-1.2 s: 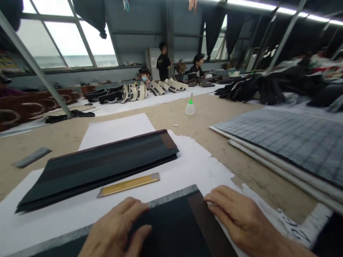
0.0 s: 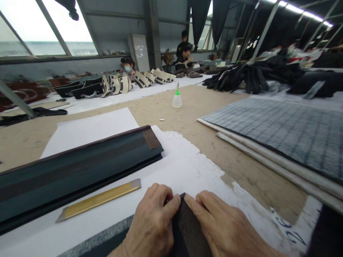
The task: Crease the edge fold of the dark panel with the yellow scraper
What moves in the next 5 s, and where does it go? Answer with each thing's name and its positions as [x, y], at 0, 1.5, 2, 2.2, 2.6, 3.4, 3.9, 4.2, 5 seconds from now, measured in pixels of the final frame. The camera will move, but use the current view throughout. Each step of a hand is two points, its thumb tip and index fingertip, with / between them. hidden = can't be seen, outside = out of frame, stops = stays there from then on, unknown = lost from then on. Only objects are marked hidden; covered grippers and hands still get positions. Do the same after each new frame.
yellow scraper: [100, 199] [100, 199] [100, 199] [100, 199] [100, 199] [96, 197] [112, 184] [176, 184] [173, 195]
dark panel with brown trim: [155, 243] [148, 244] [144, 242] [145, 240] [136, 249] outside outside outside outside
left hand: [170, 203]/[182, 202] [157, 218]/[171, 203] [164, 223]/[172, 208] [162, 223]/[171, 206] [135, 223]/[156, 210] [145, 210]/[149, 213] [133, 227]/[151, 212] [134, 234]/[151, 214] [136, 231]/[153, 212]
right hand: [204, 217]/[183, 200] [216, 221]/[186, 199] [191, 222]/[169, 211] [189, 221]/[171, 212] [197, 217]/[170, 210] [127, 186]/[123, 187] [142, 175]/[135, 177] [194, 185]/[175, 178] [189, 191]/[172, 189]

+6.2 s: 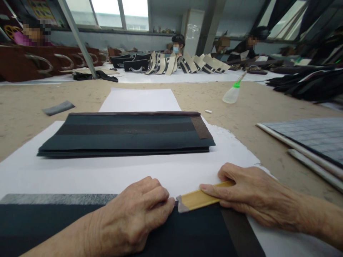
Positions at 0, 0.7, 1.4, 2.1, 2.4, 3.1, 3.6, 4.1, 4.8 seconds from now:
yellow scraper: [208, 196] [189, 193] [168, 191] [146, 190] [136, 189] [116, 189] [99, 190] [83, 189] [66, 190]
dark panel with brown trim: [129, 230] [125, 232] [118, 230] [105, 231] [95, 234] [72, 236] [53, 240] [38, 244] [23, 245]
left hand: [157, 210]/[178, 206] [128, 202]/[153, 202] [110, 199]/[130, 199] [99, 204]/[119, 202] [80, 203]/[101, 202] [43, 203]/[65, 199] [28, 202]/[49, 198] [24, 202]/[47, 202] [24, 203]/[44, 204]
right hand: [221, 200]/[200, 188] [206, 196]/[186, 186] [189, 195]/[170, 185] [169, 197]/[155, 186] [164, 191]/[150, 185] [151, 185]/[132, 183] [141, 182]/[121, 184] [128, 182]/[109, 183] [115, 181]/[95, 184]

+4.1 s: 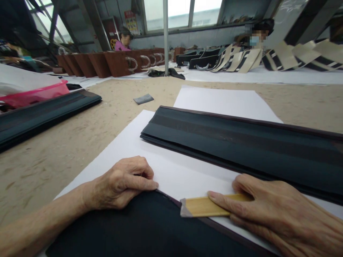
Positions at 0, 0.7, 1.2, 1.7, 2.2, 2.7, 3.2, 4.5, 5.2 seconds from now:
yellow scraper: [215, 206] [196, 196] [190, 192] [178, 186] [170, 181] [161, 175] [158, 173] [144, 166] [143, 164]
dark panel with brown trim: [163, 234] [151, 226] [144, 219] [133, 215] [128, 209] [130, 203] [131, 198] [123, 193] [124, 192]
left hand: [146, 181]/[161, 191] [145, 182]/[158, 191] [135, 178]/[148, 182] [130, 175]/[142, 178] [113, 185]/[131, 180] [116, 202]/[129, 187] [116, 197]/[121, 176] [124, 199]/[121, 179] [114, 195]/[118, 182]
right hand: [237, 209]/[207, 196] [217, 198]/[190, 188] [211, 195]/[184, 185] [197, 184]/[173, 178] [186, 178]/[168, 175] [175, 174]/[160, 171] [171, 172]/[155, 167] [154, 164]/[143, 161] [153, 162]/[139, 159]

